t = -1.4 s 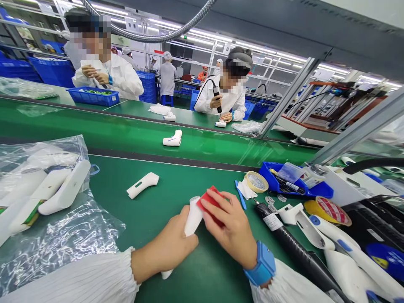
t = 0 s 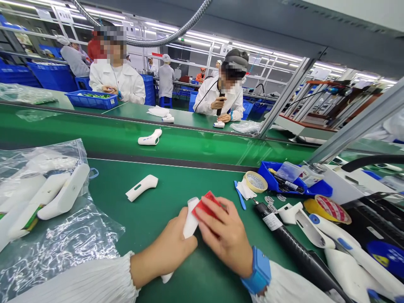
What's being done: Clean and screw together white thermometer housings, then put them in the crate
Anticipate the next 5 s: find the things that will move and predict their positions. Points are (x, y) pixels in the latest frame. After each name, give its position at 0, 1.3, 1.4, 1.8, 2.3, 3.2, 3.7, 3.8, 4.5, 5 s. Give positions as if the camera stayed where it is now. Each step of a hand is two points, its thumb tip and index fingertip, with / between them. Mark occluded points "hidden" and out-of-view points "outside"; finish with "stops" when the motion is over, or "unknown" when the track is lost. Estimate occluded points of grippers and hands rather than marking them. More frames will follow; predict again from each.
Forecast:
white thermometer housing shell: (187, 231) (188, 229) (187, 228) (186, 224) (189, 219) (190, 219) stops
red-backed sanding pad: (208, 208) (221, 207) (233, 209) (240, 214) (218, 210) (209, 203) (212, 207) (212, 204) (213, 211) (214, 213)
left hand: (193, 236)/(198, 223) (191, 237)/(197, 224) (189, 235)/(194, 224) (191, 227)/(189, 222) (192, 224)/(190, 220) (189, 224)/(183, 220) stops
right hand: (206, 218)/(196, 208) (218, 203)/(213, 190) (230, 194)/(224, 183) (245, 196)/(228, 190) (217, 228)/(206, 211) (212, 221)/(200, 210) stops

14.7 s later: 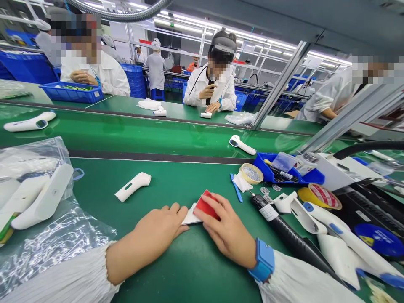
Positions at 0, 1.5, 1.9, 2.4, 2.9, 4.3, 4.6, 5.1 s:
white thermometer housing shell: (187, 220) (187, 217) (186, 220) (186, 219) (186, 218) (186, 215) (191, 213) (205, 212)
red-backed sanding pad: (208, 207) (209, 198) (205, 210) (208, 201) (207, 199) (227, 197) (242, 202) (242, 202)
left hand: (187, 223)/(179, 219) (187, 222)/(180, 219) (186, 223)/(180, 219) (185, 222)/(179, 219) (186, 222)/(179, 220) (185, 218)/(185, 209) (192, 217)/(197, 203) (209, 219)/(212, 207)
right hand: (208, 218)/(195, 208) (208, 217)/(194, 209) (207, 218)/(193, 208) (209, 215)/(194, 206) (208, 217)/(193, 208) (220, 198)/(220, 181) (214, 204)/(208, 182) (216, 184)/(201, 188)

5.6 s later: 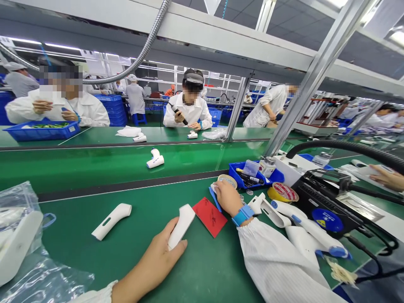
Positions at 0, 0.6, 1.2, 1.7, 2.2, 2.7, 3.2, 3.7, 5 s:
white thermometer housing shell: (179, 231) (177, 239) (178, 241) (185, 238) (183, 238) (181, 233) (181, 233) (180, 236) (183, 237)
white wiping cloth: (218, 187) (183, 214) (187, 220) (196, 203) (207, 200) (206, 200) (201, 199) (194, 220) (216, 195)
left hand: (184, 238)/(183, 219) (182, 238)/(185, 220) (183, 240)/(181, 210) (187, 247)/(185, 216) (187, 245)/(183, 214) (186, 241)/(187, 216) (184, 241)/(187, 216) (184, 241)/(187, 215) (189, 250)/(187, 216)
right hand: (215, 185)/(212, 185) (182, 214)/(178, 204) (181, 223)/(178, 201) (193, 199)/(184, 201) (205, 193)/(201, 188) (208, 192)/(201, 189) (201, 198)/(200, 197) (187, 223)/(184, 223) (180, 230)/(181, 205)

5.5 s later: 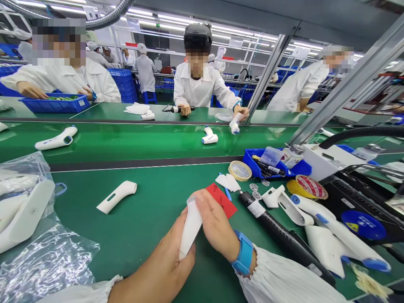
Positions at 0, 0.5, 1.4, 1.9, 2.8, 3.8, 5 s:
white thermometer housing shell: (190, 230) (191, 228) (190, 228) (189, 224) (186, 224) (178, 217) (177, 217)
red-backed sanding pad: (221, 201) (221, 201) (221, 201) (221, 201) (221, 201) (213, 204) (212, 191)
left hand: (194, 243)/(196, 205) (196, 243)/(199, 214) (198, 242)/(198, 210) (193, 237)/(196, 205) (190, 232)/(200, 204) (183, 229)/(192, 204) (181, 229)/(189, 208)
right hand: (198, 194)/(190, 205) (203, 188)/(190, 198) (202, 188)/(188, 198) (201, 188)/(189, 196) (194, 199)/(190, 199) (207, 203)/(211, 183) (215, 185)/(210, 176)

